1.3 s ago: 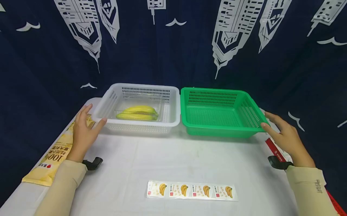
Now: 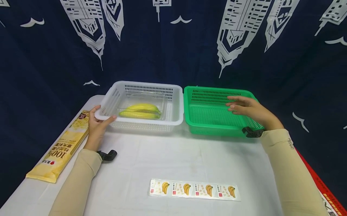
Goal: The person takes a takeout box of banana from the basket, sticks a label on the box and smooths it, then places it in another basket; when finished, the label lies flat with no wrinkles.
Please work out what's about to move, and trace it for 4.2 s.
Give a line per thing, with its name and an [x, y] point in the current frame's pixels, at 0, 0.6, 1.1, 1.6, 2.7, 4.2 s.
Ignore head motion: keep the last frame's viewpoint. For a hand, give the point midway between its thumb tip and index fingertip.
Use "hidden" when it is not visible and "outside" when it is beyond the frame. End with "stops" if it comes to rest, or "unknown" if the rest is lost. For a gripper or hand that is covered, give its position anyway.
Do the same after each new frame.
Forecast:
right hand: [232, 102] [215, 98] [201, 97] [188, 97] [167, 97] [159, 97]

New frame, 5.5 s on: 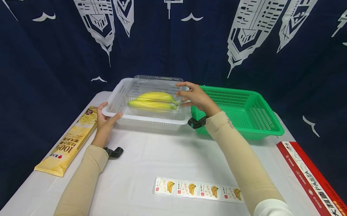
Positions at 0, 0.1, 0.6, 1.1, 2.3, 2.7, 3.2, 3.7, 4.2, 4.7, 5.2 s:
clear plastic takeout box with banana and corn: [156, 97] [157, 97] [162, 102] [171, 114] [194, 150] [197, 153] stops
left hand: [118, 108] [118, 108] [118, 107] [118, 107] [118, 107] [118, 107] [118, 107] [114, 105] [120, 103] [152, 134] [158, 165]
right hand: [180, 89] [181, 90] [192, 96] [202, 110] [225, 146] [227, 150] [225, 147] [228, 143] [230, 145] [221, 156] [203, 174]

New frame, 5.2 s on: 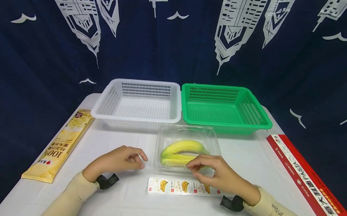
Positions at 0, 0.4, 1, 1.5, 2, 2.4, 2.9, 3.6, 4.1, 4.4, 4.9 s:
banana label sticker: [158, 185] [158, 185] [158, 185] [156, 189] [158, 188] [159, 188] [165, 188] [165, 184] [165, 179] [167, 171] [178, 156]
left hand: [149, 165] [154, 178] [151, 189] [151, 191] [155, 190] [155, 190] [150, 190] [152, 177] [156, 139] [161, 136] [167, 135]
right hand: [194, 171] [183, 185] [169, 192] [164, 189] [160, 194] [161, 192] [169, 188] [175, 184] [176, 180] [176, 169] [184, 157]

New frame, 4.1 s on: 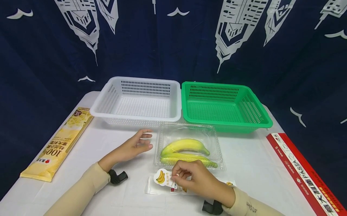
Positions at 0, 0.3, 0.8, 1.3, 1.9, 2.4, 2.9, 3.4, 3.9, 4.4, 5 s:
banana label sticker: [165, 178] [168, 171] [178, 155] [188, 139] [191, 136] [190, 139] stops
left hand: [156, 138] [161, 134] [167, 133] stops
right hand: [176, 179] [176, 168] [185, 156] [195, 142] [198, 135] [196, 135] [196, 135] [193, 140] [191, 138] [202, 133] [248, 115]

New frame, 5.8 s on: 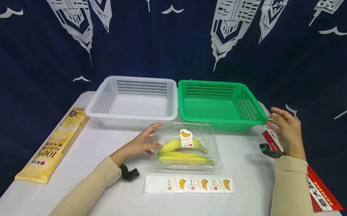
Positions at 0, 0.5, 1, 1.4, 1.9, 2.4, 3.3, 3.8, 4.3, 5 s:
clear plastic takeout box with banana and corn: [184, 147] [184, 147] [184, 147] [184, 147] [187, 150] [191, 148] [202, 110] [210, 98] [217, 92] [221, 100]
banana label sticker: [186, 139] [186, 139] [186, 139] [186, 140] [189, 143] [193, 138] [200, 101] [206, 89] [215, 84] [221, 91]
right hand: [274, 111] [272, 114] [264, 115] stops

